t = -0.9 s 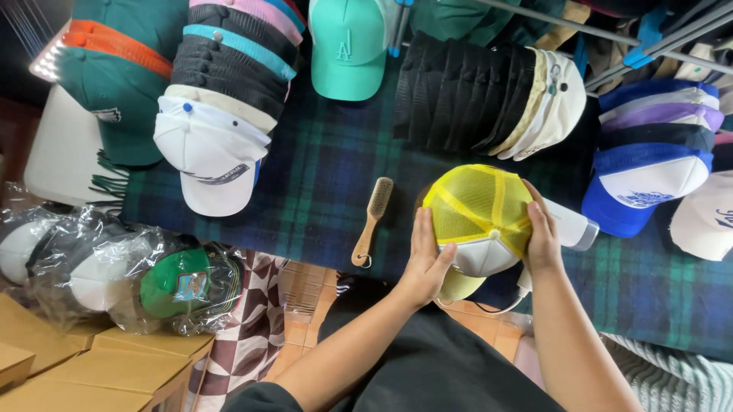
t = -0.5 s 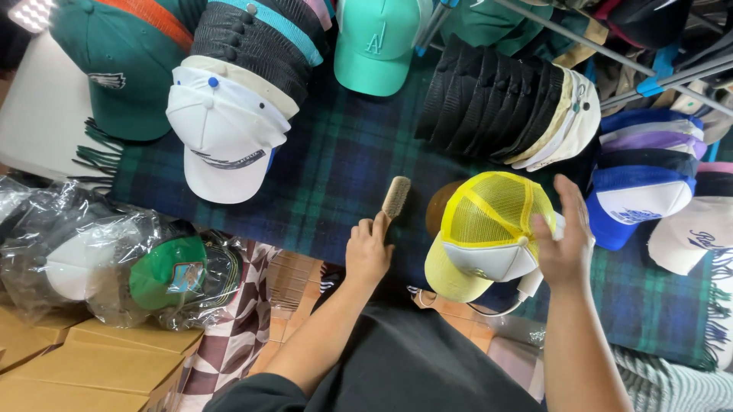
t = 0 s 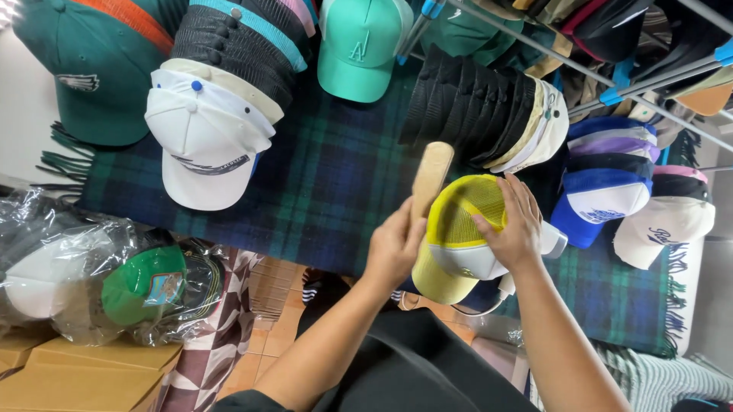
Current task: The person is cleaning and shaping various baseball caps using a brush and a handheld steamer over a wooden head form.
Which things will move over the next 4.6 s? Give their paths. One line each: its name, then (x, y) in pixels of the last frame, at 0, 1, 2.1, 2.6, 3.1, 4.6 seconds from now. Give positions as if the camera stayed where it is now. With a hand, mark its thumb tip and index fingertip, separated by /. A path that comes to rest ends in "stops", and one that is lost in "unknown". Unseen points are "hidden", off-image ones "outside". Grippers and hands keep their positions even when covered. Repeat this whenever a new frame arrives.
yellow and white mesh cap: (467, 235) (486, 246) (484, 240) (481, 240) (477, 241) (477, 244)
wooden brush: (427, 187) (418, 233) (445, 190) (414, 259) (427, 248) (381, 277)
left hand: (422, 220)/(413, 194) (409, 251)/(402, 229) (428, 210)/(425, 185) (403, 284)/(394, 258) (429, 275)/(410, 251) (390, 303)/(371, 285)
right hand: (475, 216)/(500, 180) (527, 220)/(525, 200) (480, 262)/(533, 215) (484, 260)/(534, 213) (479, 211)/(479, 182) (482, 210)/(481, 184)

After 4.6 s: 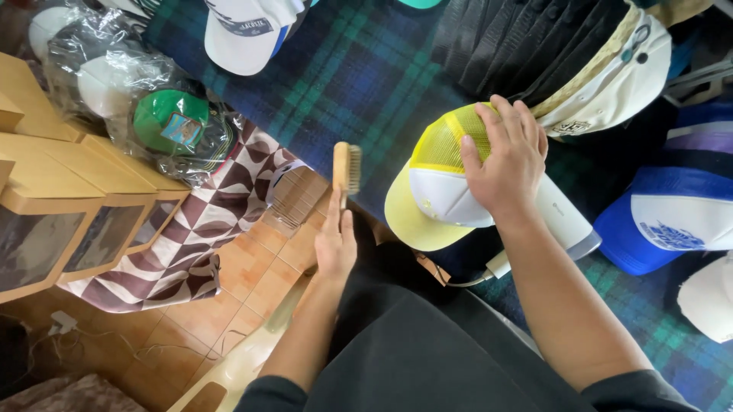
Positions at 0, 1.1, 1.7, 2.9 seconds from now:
yellow and white mesh cap: (449, 177) (470, 175) (470, 175) (463, 193)
wooden brush: (344, 180) (451, 271) (498, 276) (529, 226)
left hand: (348, 214)/(338, 189) (418, 290)/(441, 270) (514, 266)/(524, 253) (510, 159)/(532, 150)
right hand: (467, 138)/(479, 107) (563, 192)/(551, 181) (488, 275)/(494, 264) (497, 238)/(537, 234)

